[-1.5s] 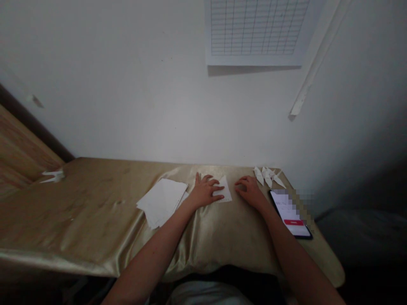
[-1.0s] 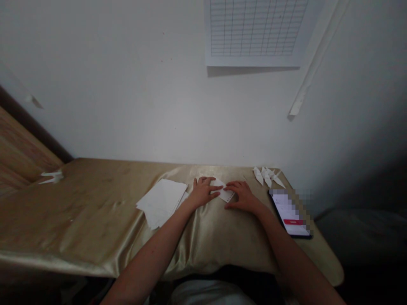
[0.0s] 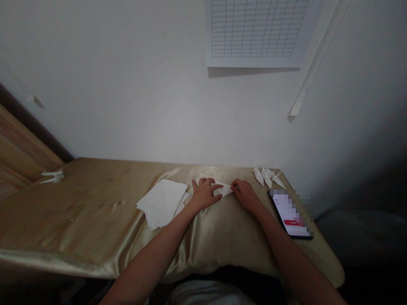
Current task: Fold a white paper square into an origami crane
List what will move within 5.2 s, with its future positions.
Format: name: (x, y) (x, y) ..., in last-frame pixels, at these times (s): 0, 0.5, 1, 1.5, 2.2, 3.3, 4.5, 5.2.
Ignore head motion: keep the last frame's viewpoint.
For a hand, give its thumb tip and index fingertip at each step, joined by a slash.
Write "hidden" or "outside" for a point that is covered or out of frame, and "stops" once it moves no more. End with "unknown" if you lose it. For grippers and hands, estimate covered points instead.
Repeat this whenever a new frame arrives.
left hand: (222, 196)/(222, 187) (225, 199)/(225, 190) (227, 201)/(225, 190) (228, 199)/(225, 191) (228, 201)/(225, 190) (228, 197)/(228, 190) (230, 201)/(227, 189) (230, 201)/(228, 189)
right hand: (232, 187)/(231, 188) (235, 187)/(234, 188) (231, 186)/(232, 187) (231, 187)/(231, 187) (231, 187)/(232, 187) (235, 191)/(236, 183) (239, 189)/(237, 183) (243, 185)/(241, 184)

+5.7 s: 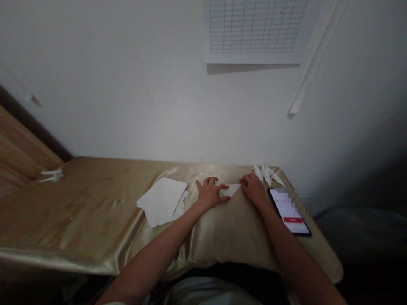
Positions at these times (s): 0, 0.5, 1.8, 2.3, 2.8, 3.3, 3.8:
right hand: (244, 183)/(241, 183) (243, 181)/(241, 182) (230, 198)/(233, 185) (234, 193)/(234, 185) (241, 186)/(236, 184) (244, 184)/(238, 185) (238, 185)/(236, 184)

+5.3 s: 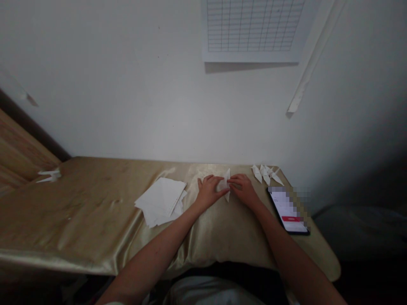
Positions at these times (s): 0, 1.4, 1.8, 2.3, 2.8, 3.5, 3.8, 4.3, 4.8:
left hand: (227, 190)/(224, 179) (218, 189)/(222, 179) (215, 191)/(221, 186) (222, 193)/(225, 185) (226, 195)/(226, 186) stops
right hand: (230, 185)/(226, 183) (233, 186)/(226, 176) (233, 191)/(223, 188) (233, 191)/(225, 189) (235, 191)/(227, 188) (231, 187)/(226, 183) (229, 189)/(226, 181) (232, 190)/(236, 191) (227, 189)/(225, 183)

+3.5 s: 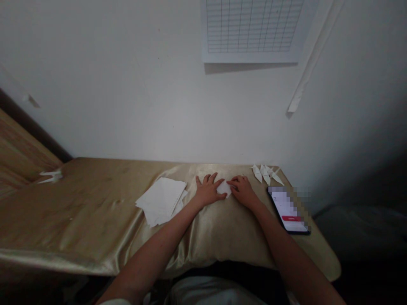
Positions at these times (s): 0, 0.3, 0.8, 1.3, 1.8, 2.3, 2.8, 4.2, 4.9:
left hand: (227, 195)/(224, 180) (227, 195)/(224, 180) (227, 195)/(223, 180) (227, 195)/(223, 180) (222, 195)/(219, 185) (218, 191)/(214, 191) (220, 189)/(222, 182) (222, 196)/(225, 187) (222, 201)/(225, 188)
right hand: (231, 187)/(226, 183) (229, 189)/(226, 181) (232, 190)/(236, 190) (228, 189)/(226, 183) (227, 189)/(226, 183) (227, 189)/(226, 182) (227, 189)/(227, 182) (234, 187)/(231, 187) (230, 186)/(230, 187)

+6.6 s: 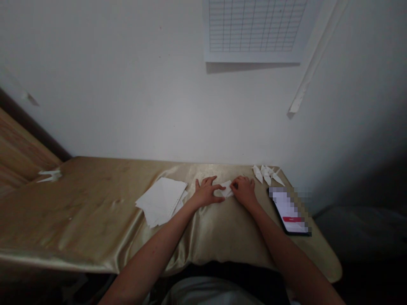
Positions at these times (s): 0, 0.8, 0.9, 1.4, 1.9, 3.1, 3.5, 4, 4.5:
right hand: (232, 185)/(232, 187) (231, 185)/(232, 186) (231, 185)/(232, 186) (231, 184)/(231, 185) (232, 183)/(232, 184) (235, 183)/(233, 184) (233, 188)/(233, 185) (229, 193)/(232, 185) (228, 195)/(232, 185)

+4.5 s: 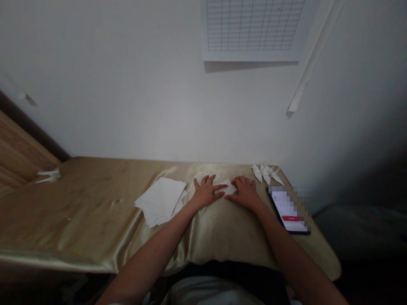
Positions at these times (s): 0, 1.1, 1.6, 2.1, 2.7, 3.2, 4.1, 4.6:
right hand: (227, 194)/(231, 184) (229, 190)/(230, 185) (232, 185)/(231, 187) stops

